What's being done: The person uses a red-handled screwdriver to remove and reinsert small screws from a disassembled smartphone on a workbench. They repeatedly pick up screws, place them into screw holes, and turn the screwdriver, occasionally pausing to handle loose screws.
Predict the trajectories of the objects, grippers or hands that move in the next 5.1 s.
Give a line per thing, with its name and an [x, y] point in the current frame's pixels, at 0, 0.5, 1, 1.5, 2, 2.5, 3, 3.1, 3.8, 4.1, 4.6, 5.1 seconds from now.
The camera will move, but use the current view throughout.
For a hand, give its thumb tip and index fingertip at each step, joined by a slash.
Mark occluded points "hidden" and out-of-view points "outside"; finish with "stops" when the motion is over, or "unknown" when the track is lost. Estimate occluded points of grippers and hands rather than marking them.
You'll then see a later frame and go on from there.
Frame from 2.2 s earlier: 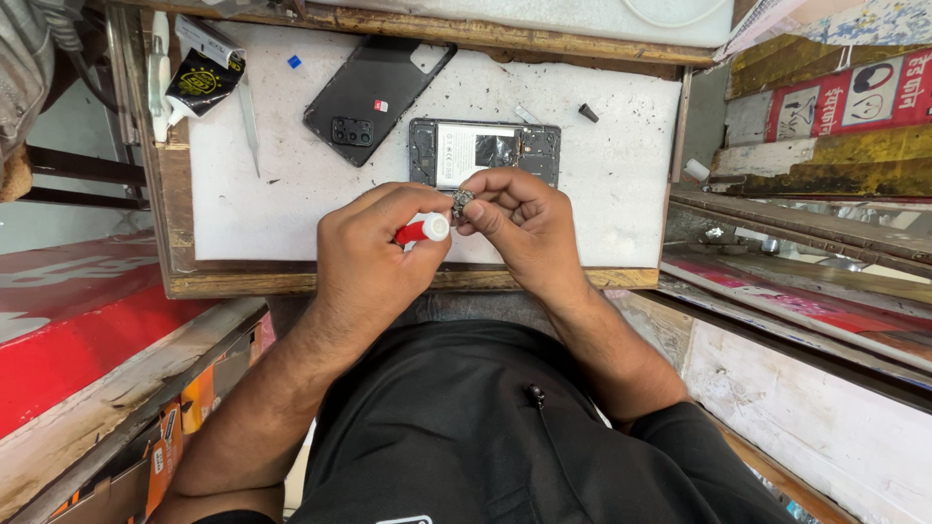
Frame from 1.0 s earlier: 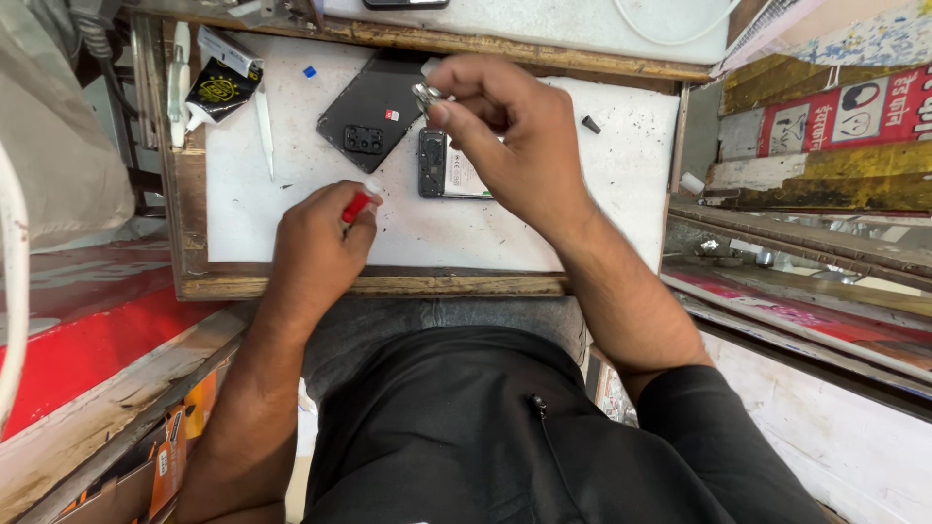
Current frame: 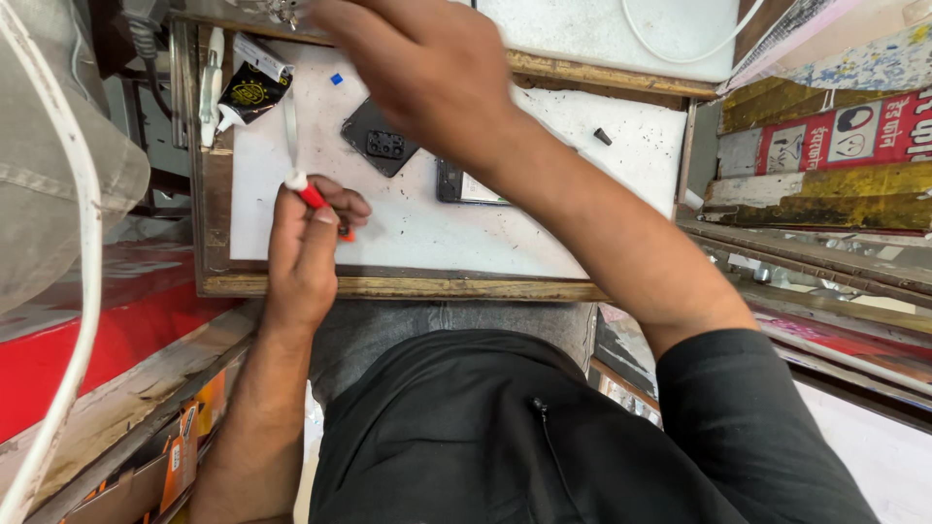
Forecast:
red-handled screwdriver: [316, 202] [339, 200] [335, 187] [386, 132] [390, 133] [394, 133] [426, 145] [445, 153] [457, 160] [451, 156] [457, 152] [456, 165]
left hand: [328, 205]/[335, 186] [367, 201]/[301, 150] [363, 185]/[293, 142] [419, 126]/[354, 69] [425, 120]/[359, 62] [431, 120]/[358, 61] [461, 143]/[428, 89] [468, 152]/[456, 102] [463, 168]/[480, 125] [456, 158]/[470, 119] [460, 160]/[484, 116] [454, 172]/[481, 134]
right hand: [339, 31]/[308, 10] [495, 261]/[478, 254] [475, 255]/[458, 248] [462, 205]/[457, 181] [453, 211]/[452, 177] [458, 207]/[453, 179] [461, 202]/[455, 178] [464, 202]/[456, 179] [504, 248]/[501, 234] [479, 246]/[479, 227] [471, 238]/[476, 227] [478, 242]/[477, 226]

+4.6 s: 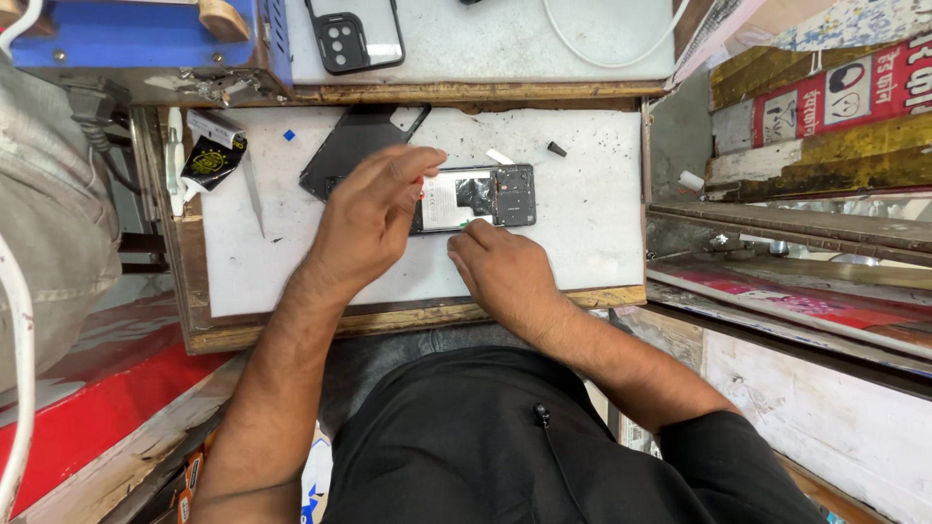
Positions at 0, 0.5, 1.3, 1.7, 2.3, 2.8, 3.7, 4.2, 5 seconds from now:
red-handled screwdriver: [419, 182] [422, 194] [423, 197] [425, 201] [394, 252] [401, 254] [407, 261] [400, 257] [382, 200]
left hand: [426, 188]/[439, 145] [423, 200]/[440, 162] [426, 195]/[444, 164] [426, 198]/[442, 164] [410, 257]/[366, 211] [418, 261]/[372, 218] [435, 262]/[385, 231] [431, 251]/[382, 232] [416, 205]/[368, 166]
right hand: [454, 258]/[458, 246] [463, 261]/[460, 246] [444, 262]/[448, 255] [445, 258]/[442, 254] [446, 271]/[450, 260] [447, 273]/[450, 264] [445, 270]/[449, 259] [435, 272]/[439, 235] [446, 267]/[444, 262]

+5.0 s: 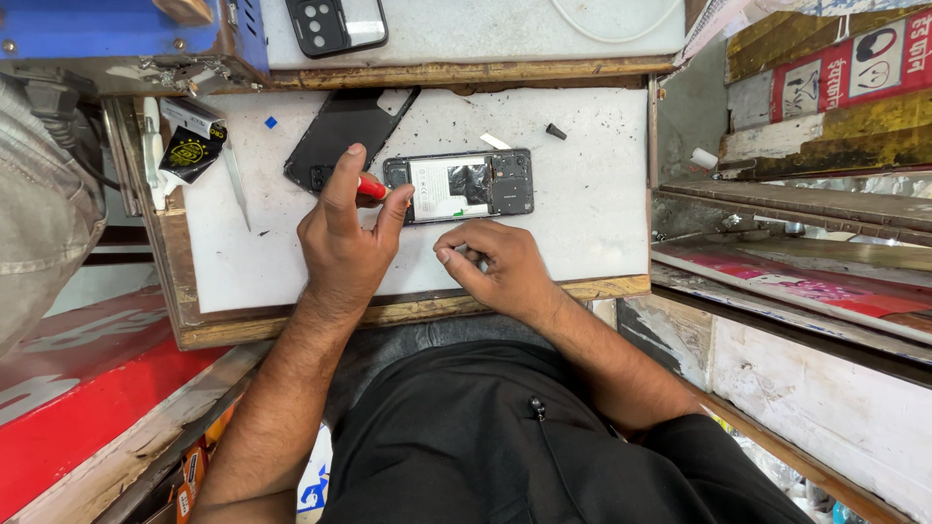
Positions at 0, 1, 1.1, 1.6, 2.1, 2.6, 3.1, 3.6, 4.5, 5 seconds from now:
red-handled screwdriver: [374, 189] [348, 172] [349, 173] [382, 193] [397, 196] [411, 198] [368, 199] [377, 212] [415, 241] [416, 241]
left hand: [411, 193]/[357, 154] [374, 170]/[306, 123] [375, 168]/[306, 122] [410, 189]/[381, 156] [417, 207]/[431, 175] [417, 205]/[423, 170] [382, 199]/[342, 149] [394, 213]/[351, 164] [434, 242]/[414, 218] [430, 243]/[415, 217]
right hand: [443, 256]/[442, 251] [444, 254]/[443, 251] [443, 255]/[444, 251] [442, 254]/[441, 251] [440, 253]/[439, 248] [440, 254]/[441, 249] [443, 245]/[441, 227] [441, 252]/[444, 241] [443, 247]/[445, 233] [444, 249]/[446, 234]

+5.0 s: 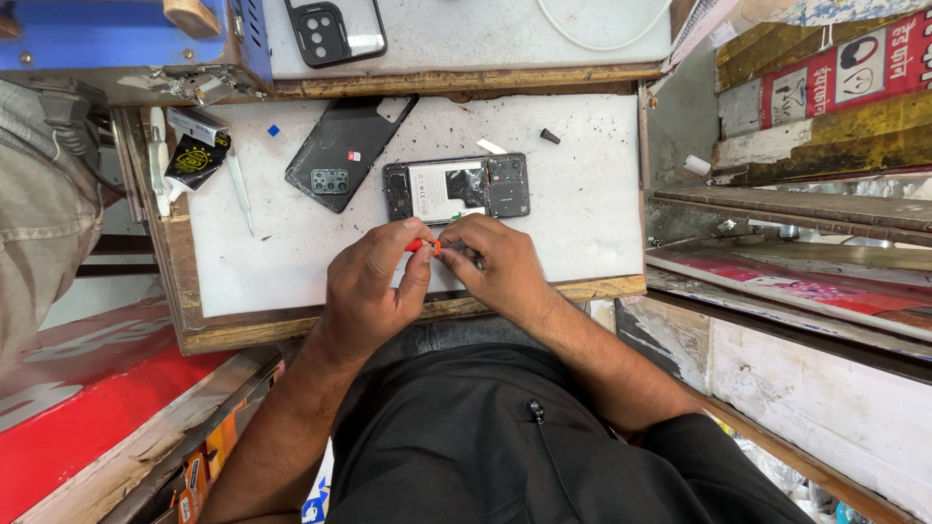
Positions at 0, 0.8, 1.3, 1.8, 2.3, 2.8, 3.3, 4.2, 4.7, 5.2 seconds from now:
red-handled screwdriver: [415, 245] [374, 211] [377, 198] [390, 199] [403, 200] hidden hidden hidden hidden hidden
left hand: [430, 247]/[415, 221] [399, 208]/[360, 175] [399, 198]/[363, 164] [416, 213]/[423, 183] [416, 197]/[418, 167] [421, 204]/[425, 171] [408, 206]/[429, 166] [398, 215]/[420, 175] [417, 206]/[425, 169] [413, 212]/[411, 179]
right hand: [443, 254]/[445, 240] [439, 250]/[446, 218] [446, 242]/[442, 232] [442, 250]/[437, 241] [428, 270]/[418, 257] [445, 239]/[437, 222] [410, 192]/[393, 171] [408, 209]/[402, 181] [470, 196]/[451, 185] [444, 255]/[431, 241]

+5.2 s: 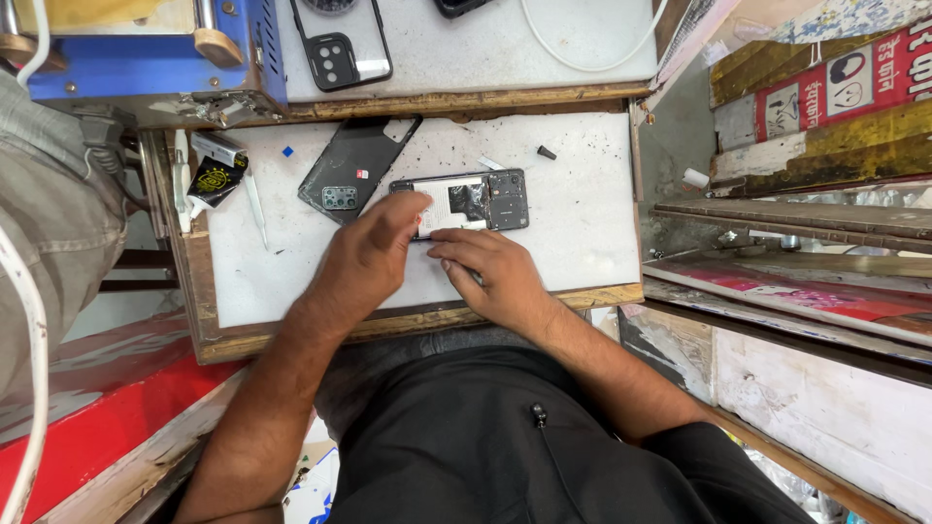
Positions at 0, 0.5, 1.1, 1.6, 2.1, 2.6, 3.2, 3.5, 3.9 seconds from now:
red-handled screwdriver: hidden [374, 211] [380, 213] hidden hidden hidden hidden hidden [421, 211]
left hand: [417, 225]/[415, 193] [395, 213]/[358, 178] [401, 215]/[371, 182] [426, 222]/[442, 193] [422, 213]/[411, 174] [422, 217]/[429, 191] stops
right hand: [448, 266]/[435, 253] [439, 274]/[426, 240] [430, 270]/[423, 231] [432, 273]/[428, 240] [430, 271]/[422, 230] [429, 270]/[422, 229] [431, 269]/[424, 231] [435, 265]/[428, 231] [435, 262]/[427, 228]

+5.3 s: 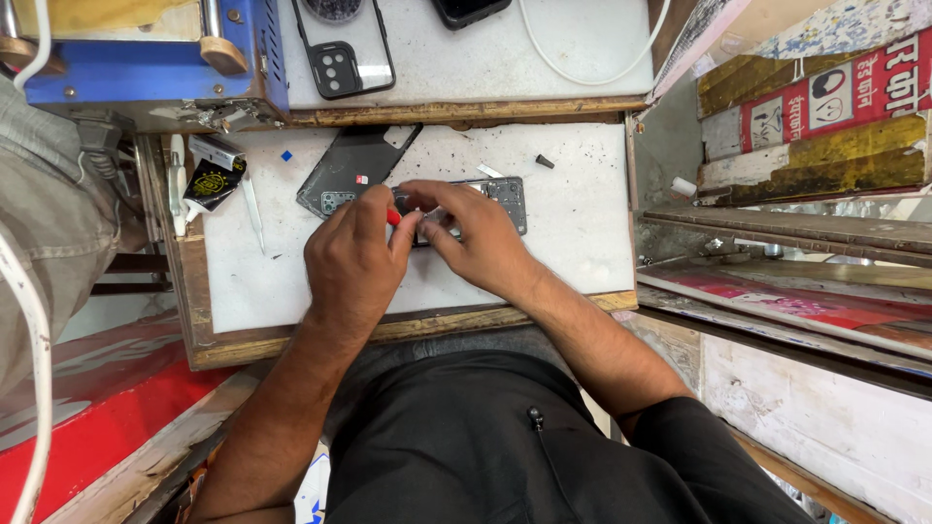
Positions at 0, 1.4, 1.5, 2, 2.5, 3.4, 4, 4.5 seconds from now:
left hand: [419, 220]/[389, 193] [406, 234]/[435, 202] [403, 230]/[432, 197] [408, 231]/[441, 196] [408, 233]/[437, 201] [396, 237]/[427, 206] [400, 242]/[430, 211] [404, 242]/[433, 209]
right hand: [421, 222]/[402, 185] [422, 239]/[410, 212] [415, 234]/[396, 210] [422, 222]/[410, 208] [422, 223]/[403, 183] [405, 225]/[391, 171] [419, 222]/[389, 170] [416, 224]/[390, 164]

